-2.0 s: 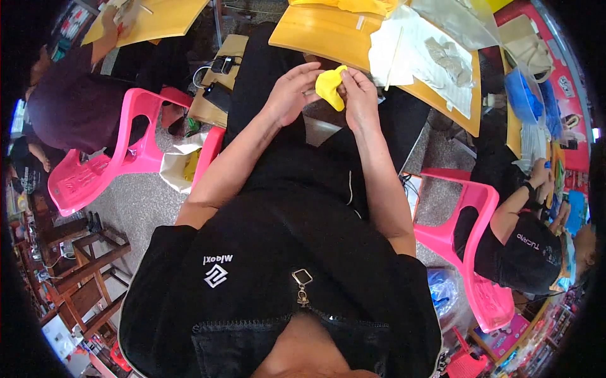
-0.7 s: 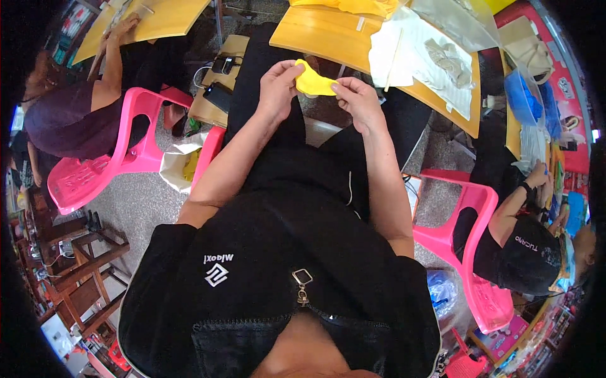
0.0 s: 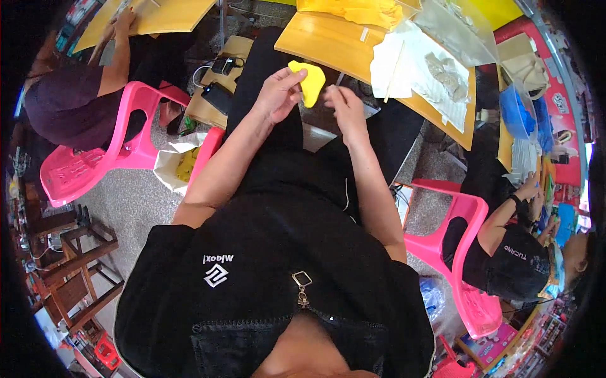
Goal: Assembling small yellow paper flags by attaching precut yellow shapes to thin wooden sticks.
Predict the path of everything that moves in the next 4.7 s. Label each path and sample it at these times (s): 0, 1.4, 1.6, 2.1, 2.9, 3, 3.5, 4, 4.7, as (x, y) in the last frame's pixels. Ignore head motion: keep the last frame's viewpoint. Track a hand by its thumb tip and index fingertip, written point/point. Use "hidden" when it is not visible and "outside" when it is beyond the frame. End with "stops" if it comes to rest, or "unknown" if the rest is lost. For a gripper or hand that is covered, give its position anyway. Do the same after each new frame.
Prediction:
yellow precut shape: (310, 81) (316, 83) (317, 80) (303, 70) (307, 75) (305, 74) (300, 73) stops
thin wooden stick: (393, 71) (393, 71) (395, 71) (381, 114) (349, 110) (348, 108) (345, 109) (344, 114) (323, 95)
left hand: (304, 70)/(305, 73) (304, 74)/(311, 75) (306, 68)/(314, 69) (286, 56)/(301, 56) (300, 61)/(308, 65) (297, 60)/(305, 64) (286, 57)/(298, 58) (295, 61)/(303, 63) (291, 63)/(301, 66)
right hand: (328, 92)/(326, 93) (357, 83)/(358, 83) (391, 80)/(400, 78) (388, 130)/(382, 120) (375, 141)/(371, 134) (377, 142)/(374, 135) (378, 146)/(372, 138) (372, 146)/(369, 139) (334, 107)/(327, 113)

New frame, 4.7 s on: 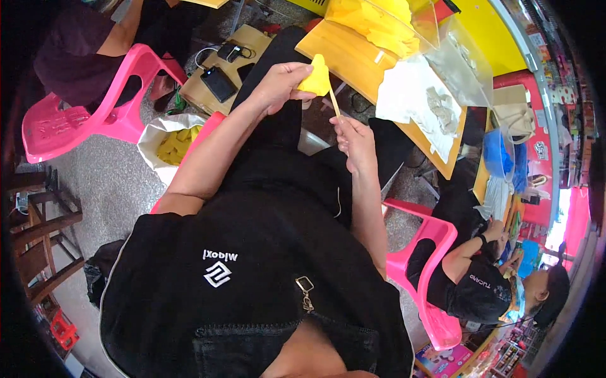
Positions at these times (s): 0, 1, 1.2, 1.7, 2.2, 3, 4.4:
yellow precut shape: (317, 77) (300, 81) (302, 79) (299, 77) (298, 82) (301, 76) (300, 87)
thin wooden stick: (335, 105) (313, 109) (316, 106) (315, 105) (311, 109) (314, 107) (320, 108)
left hand: (311, 67)/(318, 72) (309, 79)/(307, 84) (304, 71)/(307, 76) (295, 63)/(303, 66) (294, 62)/(305, 67) (294, 60)/(302, 62) (310, 78)/(312, 82)
right hand: (340, 119)/(331, 123) (316, 119)/(309, 120) (319, 117)/(311, 119) (318, 117)/(310, 121) (314, 117)/(306, 122) (316, 117)/(308, 120) (328, 122)/(319, 123)

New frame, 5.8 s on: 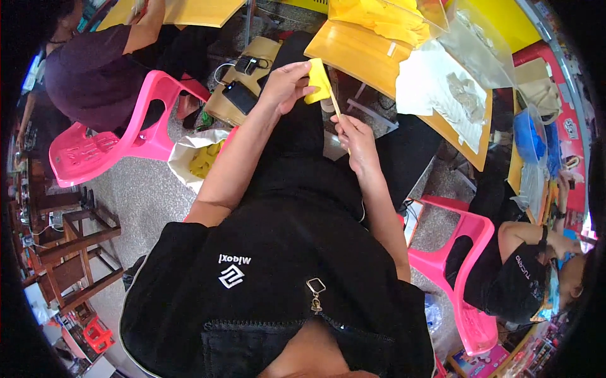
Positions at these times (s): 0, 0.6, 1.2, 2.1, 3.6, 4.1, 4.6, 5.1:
yellow precut shape: (318, 81) (326, 68) (328, 84) (315, 91) stops
left hand: (306, 62)/(313, 64) (310, 72)/(313, 72) (320, 97)/(322, 94) (320, 85)/(316, 82) (305, 68)/(315, 69) (308, 69)/(316, 70) (305, 67)/(315, 70) (313, 73)/(316, 76)

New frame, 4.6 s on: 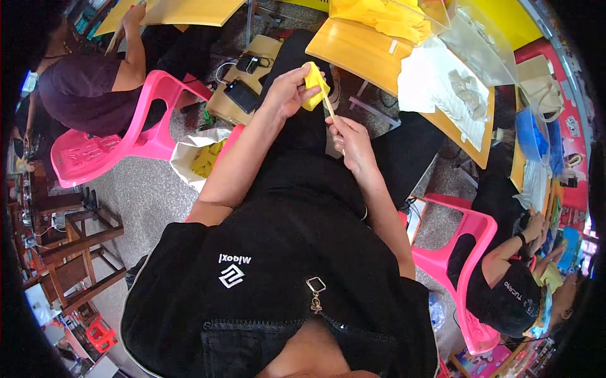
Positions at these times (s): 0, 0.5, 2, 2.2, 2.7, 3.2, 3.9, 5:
yellow precut shape: (314, 86) (313, 90) (313, 89) (312, 91) (313, 92) (311, 88) (332, 82) (352, 108)
thin wooden stick: (329, 108) (330, 108) (333, 108) (334, 110) (331, 109) (331, 108) (352, 99) (427, 66)
left hand: (306, 65)/(315, 68) (313, 71)/(317, 74) (310, 73)/(315, 78) (313, 78)/(316, 83) (315, 79)/(318, 84) (310, 75)/(313, 82) (326, 74)/(326, 80) (351, 99)/(355, 109)
right hand: (335, 119)/(327, 122) (336, 120)/(328, 122) (342, 119)/(335, 123) (346, 121)/(339, 125) (339, 122)/(332, 123) (339, 118)/(331, 122) (356, 117)/(348, 120) (447, 90)/(449, 90)

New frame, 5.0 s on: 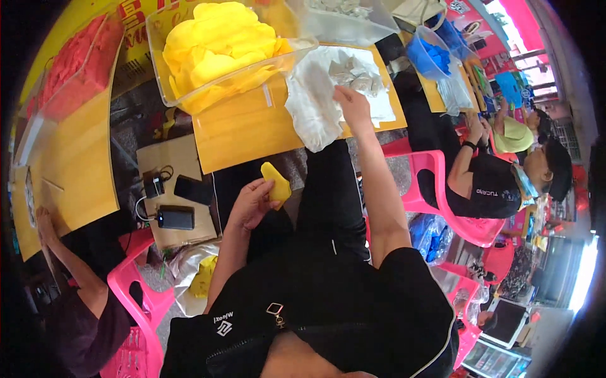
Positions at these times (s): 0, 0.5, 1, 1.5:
yellow precut shape: (276, 184) (273, 182) (273, 185) (273, 154)
gray precut shape: hidden (351, 70) (358, 74) (289, 129)
left hand: (270, 180)/(278, 182) (267, 181)/(272, 181) (267, 183)/(274, 184) (292, 152)/(283, 141)
right hand: (338, 93)/(339, 87) (353, 62)/(360, 60) (369, 73)/(355, 62) (288, 129)/(280, 120)

